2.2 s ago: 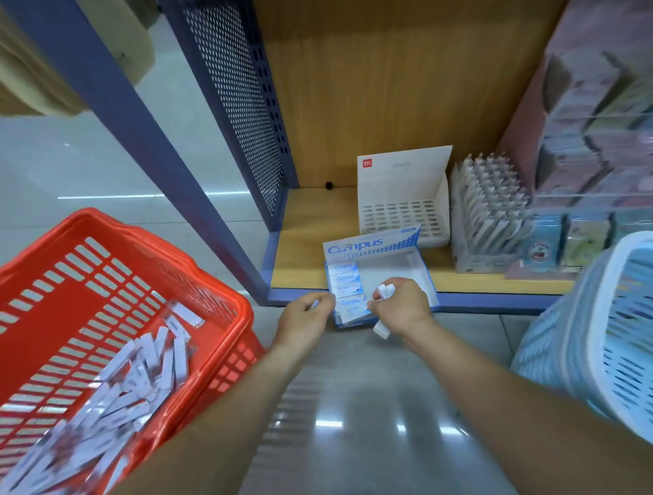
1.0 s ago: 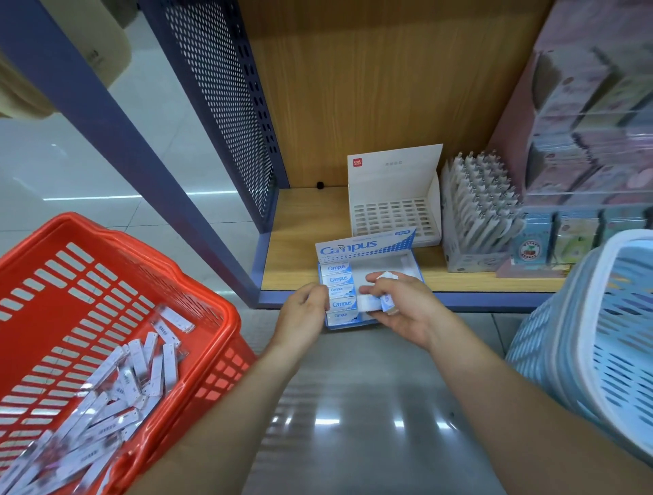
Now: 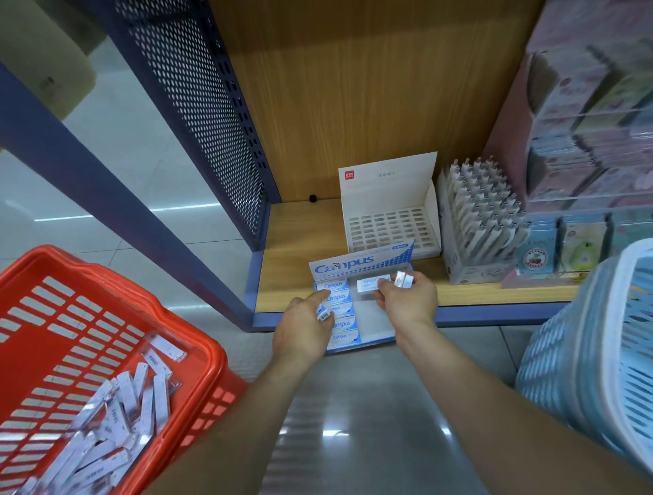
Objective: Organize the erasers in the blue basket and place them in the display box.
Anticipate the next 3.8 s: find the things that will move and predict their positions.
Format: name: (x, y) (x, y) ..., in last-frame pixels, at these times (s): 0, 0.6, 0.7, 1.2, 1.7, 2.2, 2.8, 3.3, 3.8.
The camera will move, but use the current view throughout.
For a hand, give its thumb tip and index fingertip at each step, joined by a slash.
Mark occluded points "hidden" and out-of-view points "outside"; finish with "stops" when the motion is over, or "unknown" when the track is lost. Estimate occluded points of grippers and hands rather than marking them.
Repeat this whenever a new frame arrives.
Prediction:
Campus eraser: (372, 284) (359, 286) (358, 280) stops
Campus eraser: (400, 280) (379, 310) (379, 310) (380, 305) (366, 308) (364, 293) stops
Campus eraser: (408, 281) (386, 288) (387, 288) (387, 289) (387, 297) (398, 287) (385, 290) (369, 290) (367, 303)
Campus eraser: (323, 313) (320, 318) (324, 315) (344, 302) (334, 303) (323, 304) (315, 305) (308, 306) (334, 315)
Campus eraser: hidden hidden hidden hidden (330, 332) hidden hidden hidden (338, 348)
left hand: (331, 309)/(326, 286) (317, 320)/(319, 288) (315, 321)/(324, 286) (351, 303)/(349, 285) (353, 287)/(354, 305) (334, 296)/(340, 299) (333, 314)/(334, 292) (334, 293)/(330, 305) (356, 313)/(352, 306)
right hand: (379, 280)/(389, 276) (370, 303)/(367, 297) (368, 302)/(368, 296) (366, 298)/(367, 281) (362, 304)/(363, 291) (377, 288)/(385, 283) (381, 295)/(369, 287) (365, 295)/(370, 275) (371, 304)/(368, 296)

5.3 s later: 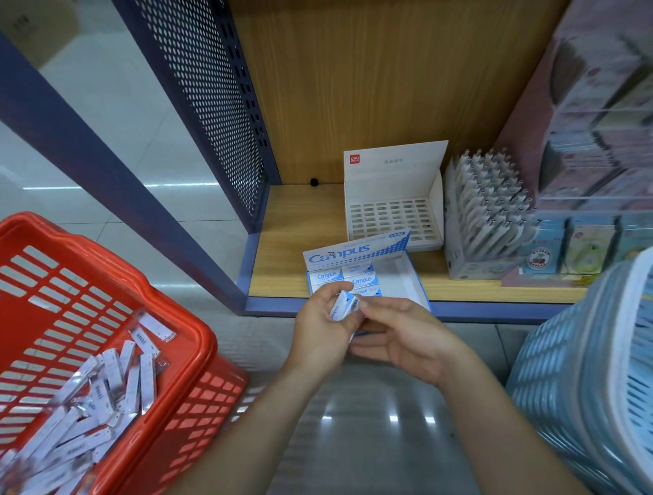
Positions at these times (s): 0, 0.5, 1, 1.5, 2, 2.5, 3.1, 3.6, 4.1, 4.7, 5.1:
Campus eraser: (345, 305) (357, 328) (368, 309) (373, 301) (367, 308) stops
Campus eraser: (338, 307) (323, 327) (332, 322) (332, 310) (329, 314) (343, 307) (376, 321) stops
left hand: (364, 310)/(353, 287) (344, 333)/(341, 318) (356, 314)/(352, 329) (343, 310)/(340, 298) (338, 314)/(330, 292) (344, 316)/(339, 298) (347, 340)/(338, 312) (340, 334)/(334, 308) (345, 331)/(340, 308) (401, 243)/(422, 243) outside
right hand: (358, 307)/(348, 309) (365, 317)/(362, 319) (375, 310)/(374, 295) (387, 292)/(390, 292) (379, 297)/(387, 302) (383, 301)/(390, 283) (389, 305)/(381, 303) (382, 314)/(390, 319) (392, 313)/(384, 298) (470, 221)/(450, 232) outside

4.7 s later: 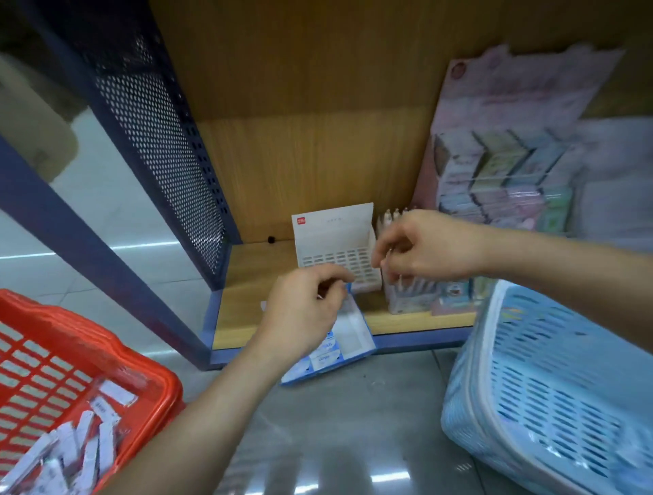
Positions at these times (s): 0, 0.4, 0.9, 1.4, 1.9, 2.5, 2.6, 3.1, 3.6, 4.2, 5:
Campus eraser: hidden hidden hidden hidden hidden (617, 386) (629, 360) (611, 267) (383, 222) (348, 308) (361, 318)
Campus eraser: hidden hidden hidden hidden hidden (640, 431) outside (608, 322) (389, 253) (343, 330) (376, 311)
Campus eraser: hidden hidden hidden hidden hidden outside outside (633, 331) (403, 255) hidden hidden
bunch of Campus erasers: hidden (517, 440) (517, 440) (535, 471) (541, 477) (578, 392) (592, 369) (579, 305) (359, 248) (302, 329) (298, 341)
left hand: (337, 283)/(353, 282) (498, 287)/(515, 300) (550, 431)/(553, 417) (525, 466)/(521, 426) (548, 484)/(536, 463) (626, 401)/(603, 399) (648, 374)/(629, 378) (640, 281)/(636, 289) (380, 222)/(381, 224) (331, 311)/(315, 308) (309, 332)/(296, 321)
right hand: (382, 263)/(370, 272) (580, 318)/(571, 318) (569, 403)/(565, 414) outside/(563, 448) outside/(552, 459) (617, 404)/(626, 410) (640, 381)/(628, 383) (637, 247)/(594, 272) (383, 192)/(375, 209) (358, 289)/(348, 302) (351, 300)/(357, 298)

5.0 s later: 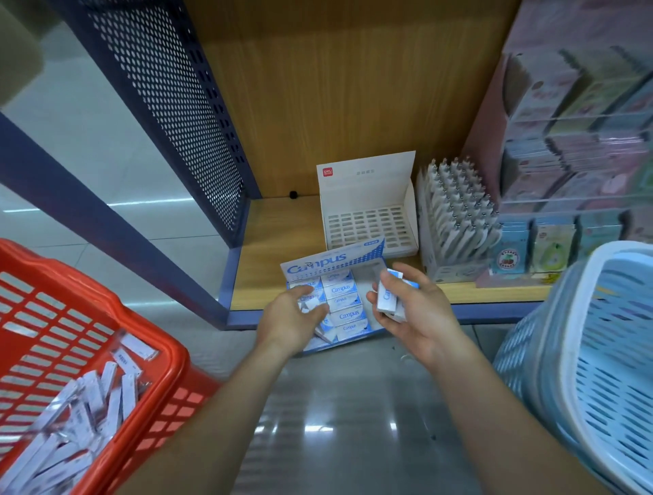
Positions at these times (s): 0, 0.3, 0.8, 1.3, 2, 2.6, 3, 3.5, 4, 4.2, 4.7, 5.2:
Campus eraser: (389, 292) (377, 295) (349, 302) (361, 290) (352, 292) (352, 290) (359, 271) stops
Campus eraser: (407, 285) (383, 316) (368, 292) (384, 293) (371, 299) (367, 315) (354, 288) (390, 288) (384, 280) (370, 282) (367, 285) (358, 285)
Campus eraser: hidden hidden (366, 323) (361, 322) (355, 320) (373, 321) (346, 289) (371, 287) (398, 286) (396, 288) (393, 315) (388, 298)
bunch of Campus erasers: (316, 311) (308, 308) (316, 306) (325, 337) (325, 332) (323, 314) (317, 315) (327, 313) (337, 311) (336, 311) (337, 320) (333, 313)
left hand: (329, 303)/(314, 291) (316, 295)/(299, 283) (322, 283)/(333, 285) (356, 302)/(348, 306) (350, 306)/(350, 304) (339, 293)/(340, 290) (331, 314)/(328, 289) (349, 302)/(357, 277) (358, 291)/(361, 285) (360, 281)/(363, 286) (364, 287)/(363, 302) (358, 283)/(353, 289)
right hand: (379, 271)/(385, 268) (371, 272)/(374, 279) (342, 282)/(350, 278) (361, 269)/(369, 278) (346, 285)/(356, 284) (355, 290)/(355, 294) (360, 272)/(354, 277) (383, 289)/(378, 273) (373, 292)/(382, 271) (362, 293)/(364, 275) (366, 287)/(368, 285) (359, 293)/(362, 290)

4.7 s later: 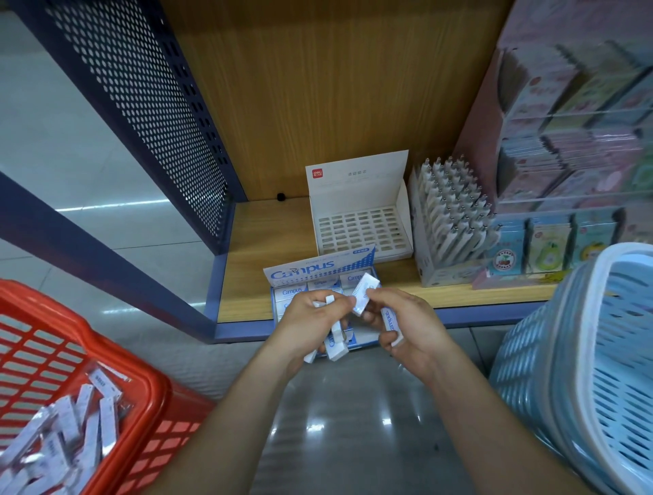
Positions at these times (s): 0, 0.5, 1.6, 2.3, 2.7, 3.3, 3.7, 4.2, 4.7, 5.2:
Campus eraser: (392, 325) (386, 307) hidden (375, 308) (364, 302) (360, 295) (360, 303) stops
Campus eraser: hidden hidden hidden hidden hidden hidden hidden hidden (330, 322) (334, 305)
bunch of Campus erasers: (333, 332) (328, 324) (315, 361) (336, 335) (334, 338) (320, 336) (331, 333) (331, 330) (315, 316) (299, 298)
left hand: (360, 295)/(359, 311) (354, 291)/(348, 298) (330, 320)/(327, 293) (356, 312)/(361, 308) (354, 304)/(355, 316) (337, 309)/(333, 306) (344, 320)/(346, 297) (346, 309)/(347, 301) (333, 294)/(329, 286) (329, 293)/(329, 293)
right hand: (362, 294)/(363, 293) (354, 301)/(357, 298) (370, 282)/(371, 285) (371, 303)/(377, 279) (366, 297)/(362, 296) (378, 306)/(370, 297) (380, 306)/(375, 287) (376, 305)/(377, 294) (329, 321)/(318, 325) (337, 309)/(322, 301)

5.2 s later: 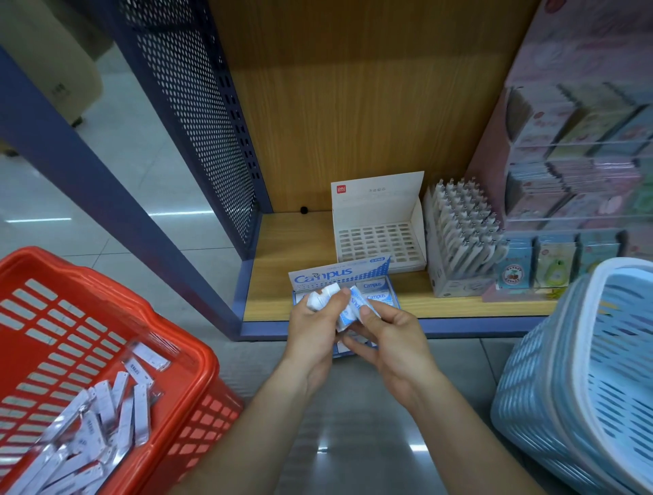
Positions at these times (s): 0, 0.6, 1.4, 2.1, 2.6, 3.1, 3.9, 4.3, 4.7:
Campus eraser: (355, 306) (371, 299) (380, 324) (382, 322) hidden hidden (383, 322) (383, 322) hidden
Campus eraser: hidden hidden (336, 319) (337, 324) (349, 317) (378, 330) (386, 336) (386, 337) hidden
bunch of Campus erasers: (323, 298) (328, 307) (326, 318) (329, 321) (332, 309) (337, 319) (331, 325) (329, 321) (358, 313)
left hand: (351, 295)/(350, 296) (356, 303)/(350, 300) (355, 320)/(344, 319) (347, 323)/(339, 324) (346, 292)/(363, 301) (364, 323)/(358, 319) (342, 331)/(341, 320) (356, 319)/(344, 322) (356, 301)/(369, 301)
right hand: (358, 309)/(345, 301) (363, 309)/(364, 293) (383, 335)/(386, 314) (390, 325)/(391, 306) (344, 320)/(346, 309) (374, 339)/(370, 315) (398, 327)/(401, 325) (399, 331)/(404, 331) (364, 302)/(358, 303)

